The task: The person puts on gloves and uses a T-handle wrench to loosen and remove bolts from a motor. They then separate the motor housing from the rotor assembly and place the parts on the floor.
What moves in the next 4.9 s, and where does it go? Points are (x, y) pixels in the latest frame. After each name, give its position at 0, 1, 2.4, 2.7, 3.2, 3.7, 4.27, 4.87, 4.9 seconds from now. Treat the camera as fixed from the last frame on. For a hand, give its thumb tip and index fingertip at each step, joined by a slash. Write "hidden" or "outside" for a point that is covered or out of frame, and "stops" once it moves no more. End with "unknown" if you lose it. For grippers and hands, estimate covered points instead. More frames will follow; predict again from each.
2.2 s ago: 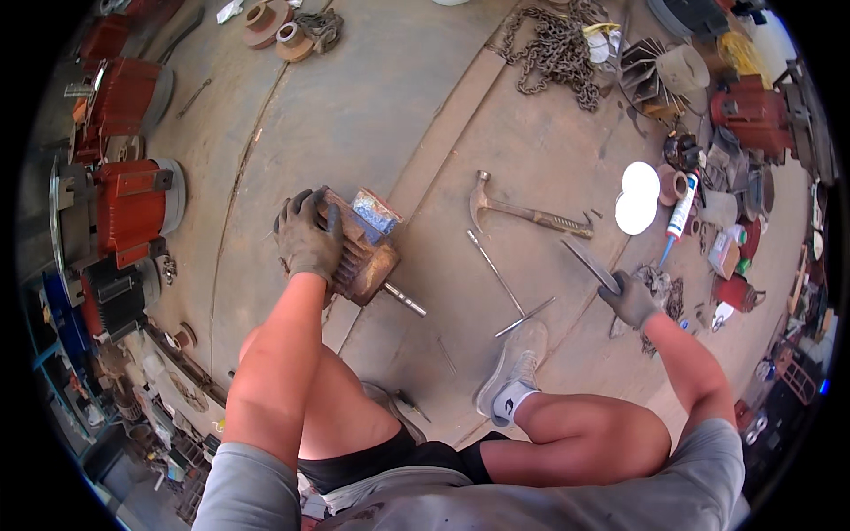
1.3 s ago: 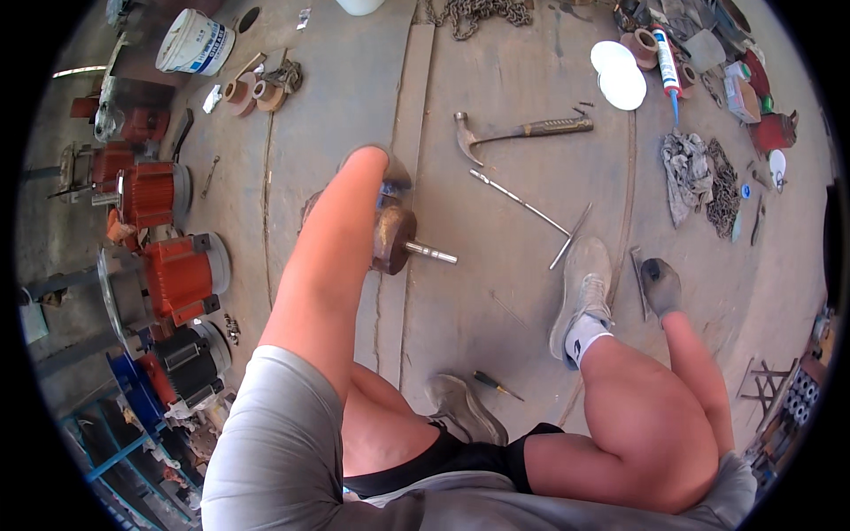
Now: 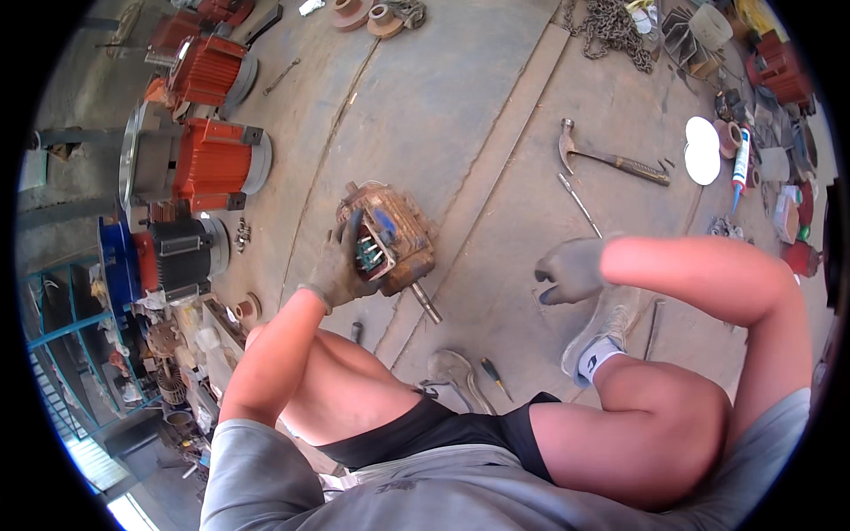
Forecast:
rusty electric motor: (388, 239) (431, 210) (461, 217) (476, 220) (483, 218) (492, 218) stops
T-handle socket wrench: (583, 210) (583, 210) (583, 210) (583, 210) (587, 223) (601, 222) (588, 252) (611, 239) (610, 235)
left hand: (375, 276)/(355, 209) (463, 203)/(405, 172) (495, 256)/(472, 241) (500, 269)/(473, 260) (497, 271)/(471, 256) (491, 298)/(459, 250) (538, 302)/(525, 271) (599, 244)/(604, 236) (598, 241)/(603, 232)
right hand: (543, 302)/(546, 280) (504, 219)/(510, 212) (539, 227)/(550, 225) (557, 236)/(565, 230) (599, 257)/(604, 246) (625, 250)/(626, 243) (617, 278)/(610, 277) (661, 241)/(673, 237) (655, 240)/(659, 241)

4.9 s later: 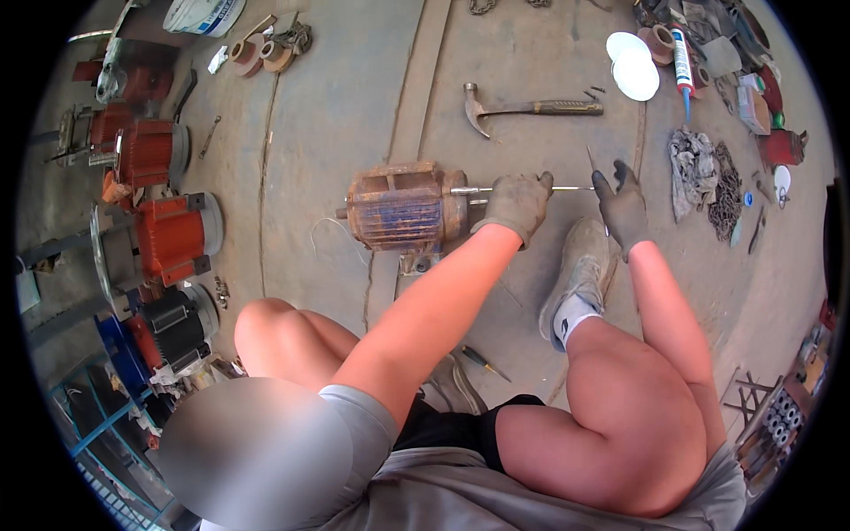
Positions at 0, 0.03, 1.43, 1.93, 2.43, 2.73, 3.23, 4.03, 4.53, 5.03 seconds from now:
T-handle socket wrench: (542, 189) (540, 185) (561, 186) (542, 162) (569, 168) (565, 193) (548, 183) (548, 193) (557, 195) (565, 192)
left hand: (535, 197)/(540, 186) (533, 194)/(537, 183) (567, 191)/(568, 186) (551, 171)/(553, 165) (554, 175)/(554, 173) (553, 194)/(555, 191) (553, 186)/(563, 183) (542, 197)/(549, 194) (540, 192)/(541, 188) (543, 193)/(541, 189)
right hand: (604, 171)/(619, 162) (598, 173)/(604, 172) (596, 180)/(579, 209) (602, 210)/(596, 197) (641, 165)/(608, 197) (637, 139)/(600, 159) (624, 165)/(606, 181) (613, 188)/(610, 167) (610, 172)/(591, 211) (601, 185)/(591, 199)

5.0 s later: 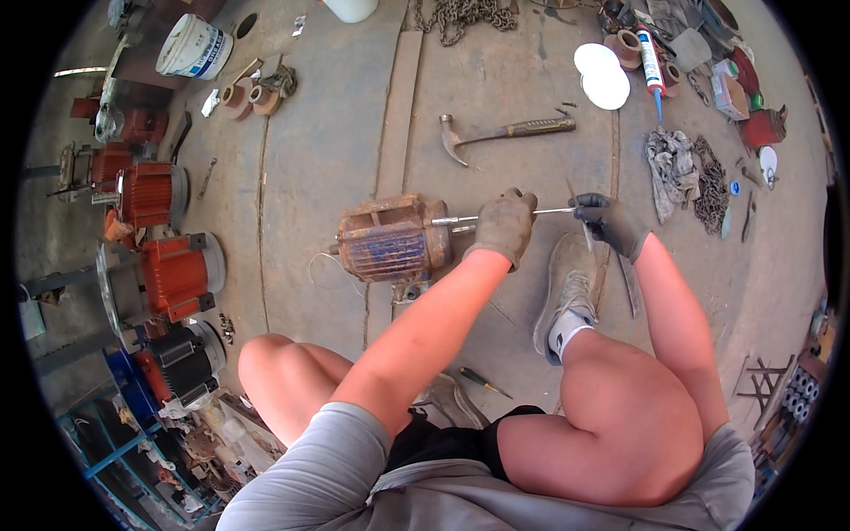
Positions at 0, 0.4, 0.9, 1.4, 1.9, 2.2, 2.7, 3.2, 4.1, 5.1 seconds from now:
T-handle socket wrench: (523, 214) (527, 213) (527, 209) (525, 203) (530, 199) (536, 205) (529, 210) (528, 209) (512, 219) (506, 219)
left hand: (528, 215)/(526, 211) (524, 216)/(527, 215) (523, 213)/(521, 212) (525, 209)/(523, 208) (524, 207)/(521, 206) (522, 207)/(519, 206) (514, 217)/(517, 213) (517, 210)/(521, 206) (509, 222)/(510, 217) (503, 218)/(504, 206)
right hand: (583, 201)/(575, 215) (595, 199)/(579, 218) (600, 166)/(578, 202) (608, 165)/(573, 194) (604, 177)/(576, 218) (605, 171)/(576, 199) (576, 218)/(576, 188) (595, 211)/(583, 178) (558, 220)/(552, 208) (555, 221)/(550, 214)

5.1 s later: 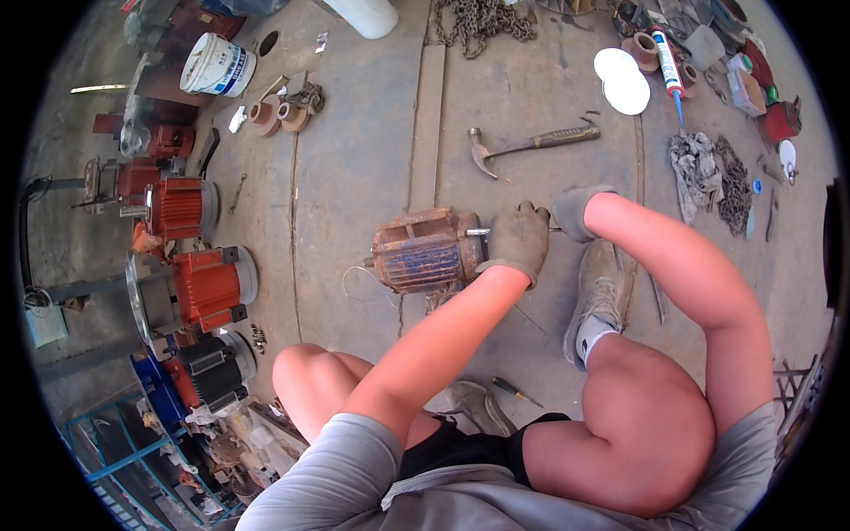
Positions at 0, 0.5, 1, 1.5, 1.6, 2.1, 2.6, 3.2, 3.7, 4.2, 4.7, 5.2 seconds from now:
T-handle socket wrench: (537, 231) (530, 227) (529, 227) (540, 228) (549, 222) (676, 205) (674, 220) stops
small dark bolt: hidden hidden hidden hidden hidden hidden hidden (470, 231) (469, 227) (462, 224) (464, 228) (584, 118)
left hand: (534, 229)/(534, 217) (468, 248)/(465, 222) (472, 245)/(471, 223) (473, 239)/(471, 228) (474, 237)/(471, 226) (477, 235)/(473, 225) (443, 202)/(431, 188) (420, 198)/(410, 205) stops
right hand: (583, 230)/(579, 223) (581, 228)/(574, 218) (580, 218)/(576, 214) (580, 223)/(577, 218) (581, 225)/(582, 219) (681, 229)/(689, 221) (511, 246)/(508, 187) (482, 235)/(484, 225) (480, 234)/(481, 222) (479, 235)/(480, 222) (478, 235)/(473, 223) (579, 136)/(583, 129)

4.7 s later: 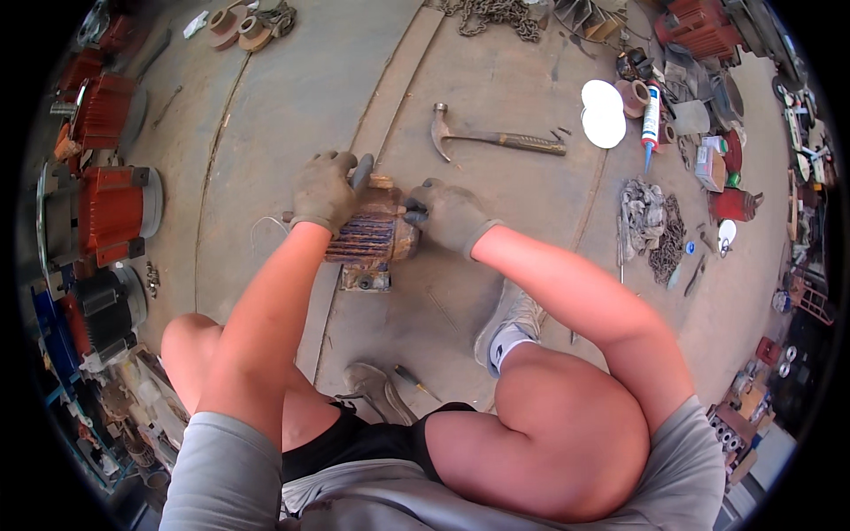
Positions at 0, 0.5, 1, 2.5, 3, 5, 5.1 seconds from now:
rusty electric motor: (367, 231) (369, 226) (366, 222) (366, 228) (368, 227) (443, 168) (442, 159)
claw hammer: (490, 139) (490, 139) (489, 141) (647, 285) stops
small dark bolt: (408, 206) (557, 134) stops
thin metal rod: (436, 305) (436, 305) (436, 305) (458, 309) hidden hidden hidden
left hand: (366, 160)/(351, 166) (365, 164)/(350, 168) (359, 167)/(348, 170) (363, 163)/(349, 168) (361, 161)/(345, 171) (436, 110)/(397, 116) (435, 105)/(398, 111)
right hand: (416, 216)/(414, 202) (543, 147)/(548, 142) (497, 152)/(502, 134) (463, 291)/(453, 289) (610, 278)/(612, 273) (509, 226)/(505, 217) (506, 213)/(497, 201)

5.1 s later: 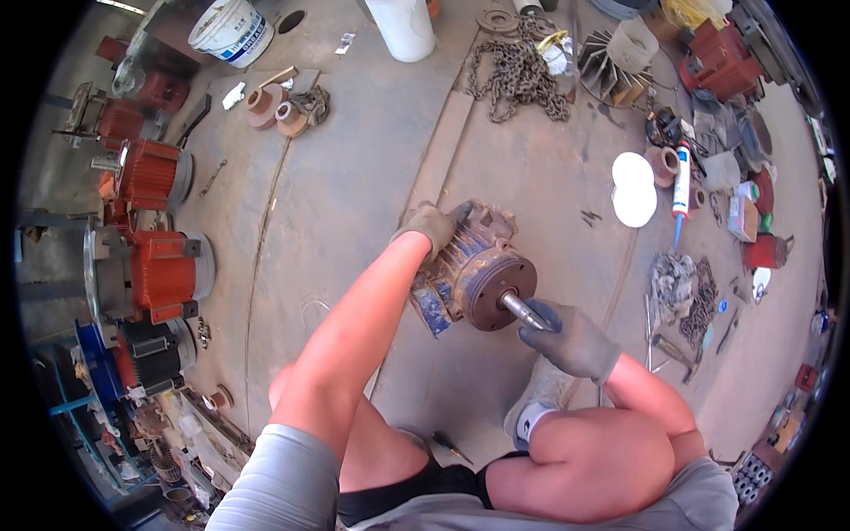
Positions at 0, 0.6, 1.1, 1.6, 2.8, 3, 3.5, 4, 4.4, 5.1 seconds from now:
rusty electric motor: (475, 268) (491, 227) (484, 221) (479, 233) (433, 243) (427, 230) (411, 136) (398, 133) (395, 148) (372, 57)
left hand: (469, 210)/(436, 210) (441, 209)/(420, 216) (483, 236)/(419, 217) (468, 268)/(420, 217) (384, 209)/(382, 203) (372, 195)/(374, 182) (366, 80)/(372, 97) (349, 73)/(357, 89) (350, 96)/(350, 108) (289, 133)/(284, 124)
right hand: (528, 330)/(523, 314) (563, 233)/(545, 241) (569, 244)/(548, 258) (575, 258)/(554, 270) (498, 217)/(475, 214) (499, 207)/(486, 205) (473, 111)/(468, 112) (467, 119)/(457, 118) (472, 123)/(458, 135) (380, 64)/(350, 66)

